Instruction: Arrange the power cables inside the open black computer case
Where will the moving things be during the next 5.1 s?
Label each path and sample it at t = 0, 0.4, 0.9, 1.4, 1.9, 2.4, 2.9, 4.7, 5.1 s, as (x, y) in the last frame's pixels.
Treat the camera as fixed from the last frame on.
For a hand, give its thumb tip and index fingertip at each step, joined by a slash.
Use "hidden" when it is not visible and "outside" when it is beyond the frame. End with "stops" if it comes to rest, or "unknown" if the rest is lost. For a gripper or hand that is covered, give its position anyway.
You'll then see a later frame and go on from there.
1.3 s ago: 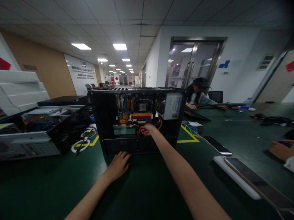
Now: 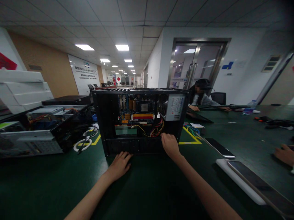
red, yellow and black power cable bundle: (155, 131) (155, 131) (155, 131) (154, 127) (155, 128) (155, 128) (155, 128) (143, 130) (143, 131)
right hand: (162, 136)/(161, 138) (162, 138)/(161, 140) (156, 133)/(155, 135) (141, 134)/(141, 136) (142, 141)/(141, 141) (141, 142)/(142, 144) (141, 138)/(140, 138) (145, 127)/(145, 127) (146, 127)/(145, 125)

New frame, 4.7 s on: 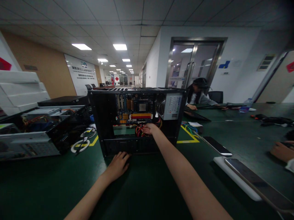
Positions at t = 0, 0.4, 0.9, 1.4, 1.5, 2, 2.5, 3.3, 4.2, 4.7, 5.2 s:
red, yellow and black power cable bundle: (141, 130) (141, 130) (141, 130) (140, 131) (141, 130) (142, 132) (149, 131) (152, 130) stops
right hand: (144, 127)/(143, 126) (144, 126)/(143, 125) (144, 125)/(143, 125) (144, 125)/(143, 125) (144, 125)/(143, 126) (141, 129)/(142, 130) (149, 129)/(148, 129) (161, 135)/(162, 139) (152, 131)/(151, 133) (138, 136)/(138, 137) (140, 140)/(139, 141)

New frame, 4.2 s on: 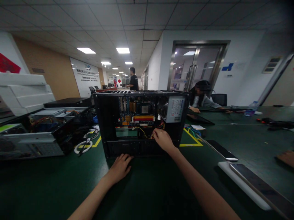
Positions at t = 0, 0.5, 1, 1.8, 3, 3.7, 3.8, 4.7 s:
red, yellow and black power cable bundle: (153, 133) (155, 129) (156, 131) (155, 130) (144, 133) stops
right hand: (154, 133)/(154, 135) (141, 138)/(140, 139) (142, 142)/(141, 143) (140, 140)/(140, 140) (147, 130)/(146, 129) (147, 128)/(145, 128) stops

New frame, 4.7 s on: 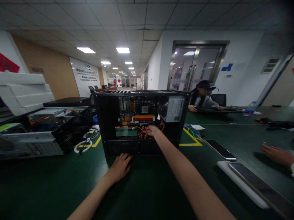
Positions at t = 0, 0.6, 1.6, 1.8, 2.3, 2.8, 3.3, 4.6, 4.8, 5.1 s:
red, yellow and black power cable bundle: (143, 133) (143, 132) (148, 132) (151, 132) (156, 132) stops
right hand: (146, 127)/(145, 127) (146, 128)/(145, 127) (148, 128)/(147, 128) (152, 126)/(150, 127) (167, 136)/(164, 135) (166, 145)/(162, 139) (166, 143)/(162, 138) (141, 143)/(140, 143) unknown

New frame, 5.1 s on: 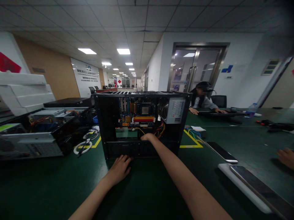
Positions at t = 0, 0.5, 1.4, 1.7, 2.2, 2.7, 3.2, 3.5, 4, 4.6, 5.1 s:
red, yellow and black power cable bundle: (157, 131) (156, 131) (144, 134) stops
right hand: (143, 145)/(143, 148) (143, 144)/(143, 146) (144, 128)/(144, 129) (147, 129)/(146, 130) stops

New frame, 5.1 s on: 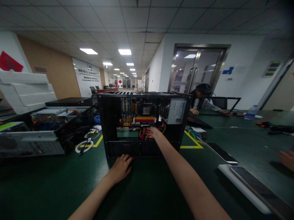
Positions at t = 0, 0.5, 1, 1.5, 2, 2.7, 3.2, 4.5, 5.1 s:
red, yellow and black power cable bundle: (145, 133) (146, 134) (149, 134) (157, 133) stops
right hand: (148, 129)/(147, 129) (146, 131)/(146, 132) (149, 132)/(148, 131) (160, 137)/(157, 136) (169, 148)/(165, 142) (169, 149)/(165, 142) (169, 149)/(165, 141) (155, 133)/(152, 133) (142, 144)/(142, 143)

